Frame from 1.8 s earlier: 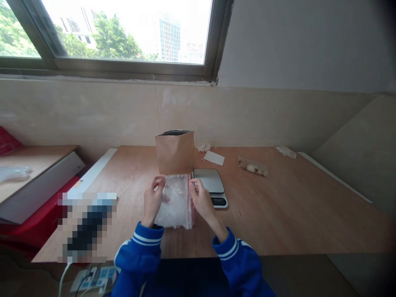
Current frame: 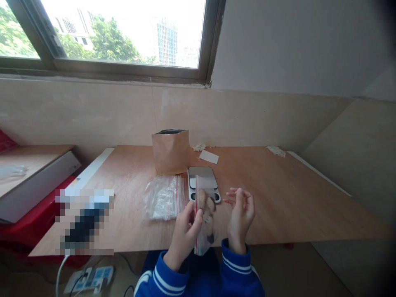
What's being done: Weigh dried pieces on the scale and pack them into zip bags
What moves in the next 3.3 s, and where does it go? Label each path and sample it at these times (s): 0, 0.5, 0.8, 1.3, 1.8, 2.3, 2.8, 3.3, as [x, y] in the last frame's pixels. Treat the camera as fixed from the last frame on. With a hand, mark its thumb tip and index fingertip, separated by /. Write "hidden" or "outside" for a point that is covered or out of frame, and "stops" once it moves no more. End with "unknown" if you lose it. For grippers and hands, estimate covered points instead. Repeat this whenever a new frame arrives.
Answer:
clear zip bag with red seal: [205, 216] [195, 207] [178, 203] [184, 206] [191, 211] [208, 214] [189, 215] [175, 187]
handful of pale dried slices: [207, 213] [185, 204] [172, 198] [176, 200] [179, 201] [204, 209] [185, 210] [176, 186]
left hand: [201, 211]/[199, 219] [198, 198]/[200, 205] [183, 198]/[188, 199] [194, 201]/[195, 212] [198, 208]/[196, 219] [186, 212]/[180, 228] [176, 202]/[189, 197] [163, 180]/[171, 177]
right hand: [240, 190]/[237, 192] [209, 194]/[205, 190] [187, 205]/[183, 199] [197, 204]/[188, 202] [201, 207]/[199, 212] [228, 197]/[227, 201] [210, 197]/[208, 197] [179, 184]/[177, 174]

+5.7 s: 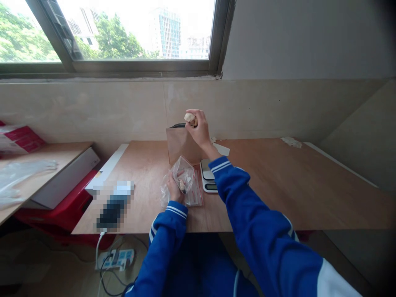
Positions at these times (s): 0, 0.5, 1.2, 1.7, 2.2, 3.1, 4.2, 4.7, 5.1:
clear zip bag with red seal: [183, 177] [183, 176] [183, 177] [183, 177] [181, 177] hidden [184, 184] [207, 177] [208, 175]
handful of pale dried slices: [191, 119] [179, 126] hidden hidden hidden hidden hidden hidden hidden
right hand: [189, 124]/[186, 115] [180, 127]/[176, 124] [174, 126]/[181, 132] [174, 129]/[179, 131] [185, 180]/[182, 182] [187, 166]/[188, 161] [186, 161]/[191, 157] [220, 162]/[210, 162] [211, 177]/[210, 174]

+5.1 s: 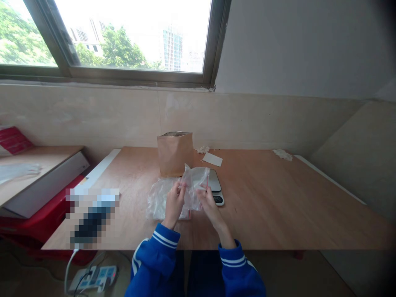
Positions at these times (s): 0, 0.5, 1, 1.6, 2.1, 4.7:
clear zip bag with red seal: [195, 186] [170, 195] [171, 197] [175, 198] stops
brown kraft paper pouch: [175, 153] [175, 153] [175, 153] [175, 153] [175, 153] [182, 160]
left hand: [186, 184]/[187, 189] [161, 193]/[157, 190] [182, 195]/[180, 185] [182, 196]/[181, 186] [181, 197]/[181, 187] [176, 151]/[178, 150]
right hand: [198, 189]/[198, 185] [218, 200]/[212, 197] [219, 202]/[212, 202] [231, 179]/[234, 186] [235, 181]/[238, 188] [234, 181]/[234, 185]

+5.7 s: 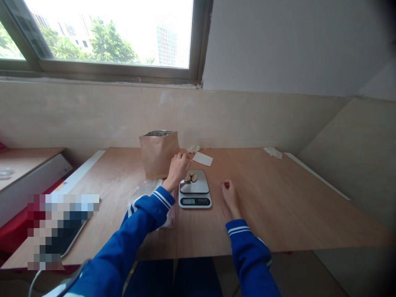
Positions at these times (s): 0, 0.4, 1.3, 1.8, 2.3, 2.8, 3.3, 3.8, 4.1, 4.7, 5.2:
brown kraft paper pouch: [159, 154] [159, 154] [166, 163] [166, 163] [165, 163] [164, 164] [161, 162] [159, 156] stops
handful of brown-edged dried slices: hidden hidden hidden hidden hidden hidden [165, 144] [163, 137] [163, 130] [199, 180] [190, 183]
dark brown dried slice: hidden hidden hidden hidden hidden hidden hidden hidden hidden [209, 193] [200, 220]
left hand: [188, 161]/[189, 160] [167, 135]/[168, 137] [164, 162]/[169, 160] [165, 160]/[169, 157] unknown
right hand: [223, 182]/[223, 185] [223, 181]/[221, 185] [222, 181]/[222, 185] [222, 181]/[222, 186] [222, 181]/[222, 186] [222, 182]/[221, 185] [222, 181]/[221, 186] [222, 181]/[221, 186] [221, 181]/[221, 185] [205, 192]/[204, 184] [193, 221]/[195, 219]

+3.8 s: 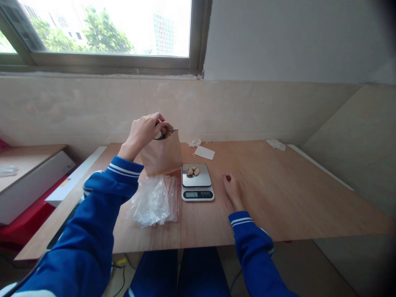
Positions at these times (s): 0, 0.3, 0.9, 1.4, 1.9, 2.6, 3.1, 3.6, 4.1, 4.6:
handful of brown-edged dried slices: [163, 131] [163, 124] [201, 174] [192, 176] [197, 180] [197, 178] stops
dark brown dried slice: hidden hidden [213, 186] [204, 213] [228, 184] [229, 180] [233, 179] stops
left hand: [166, 123]/[164, 124] [164, 116]/[162, 118] [200, 164]/[202, 167] [191, 166]/[192, 169] [197, 174]/[194, 175] [197, 177]/[195, 176] [193, 172]/[195, 170] [167, 158]/[173, 160] [169, 199]/[162, 196] [165, 188]/[160, 186]
right hand: [224, 175]/[224, 179] [223, 174]/[223, 179] [208, 185]/[206, 177] [196, 213]/[198, 212] [225, 183]/[227, 184] [227, 182]/[230, 176] [231, 183]/[232, 177] [232, 184]/[232, 179] [237, 184]/[238, 181] [237, 184]/[238, 181]

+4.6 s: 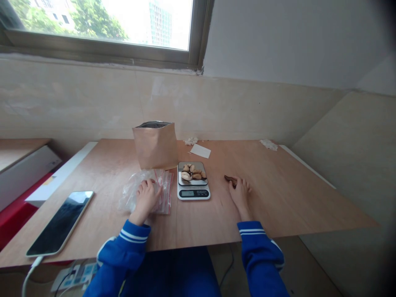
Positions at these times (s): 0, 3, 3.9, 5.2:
brown kraft paper pouch: [156, 145] hidden [159, 156] hidden

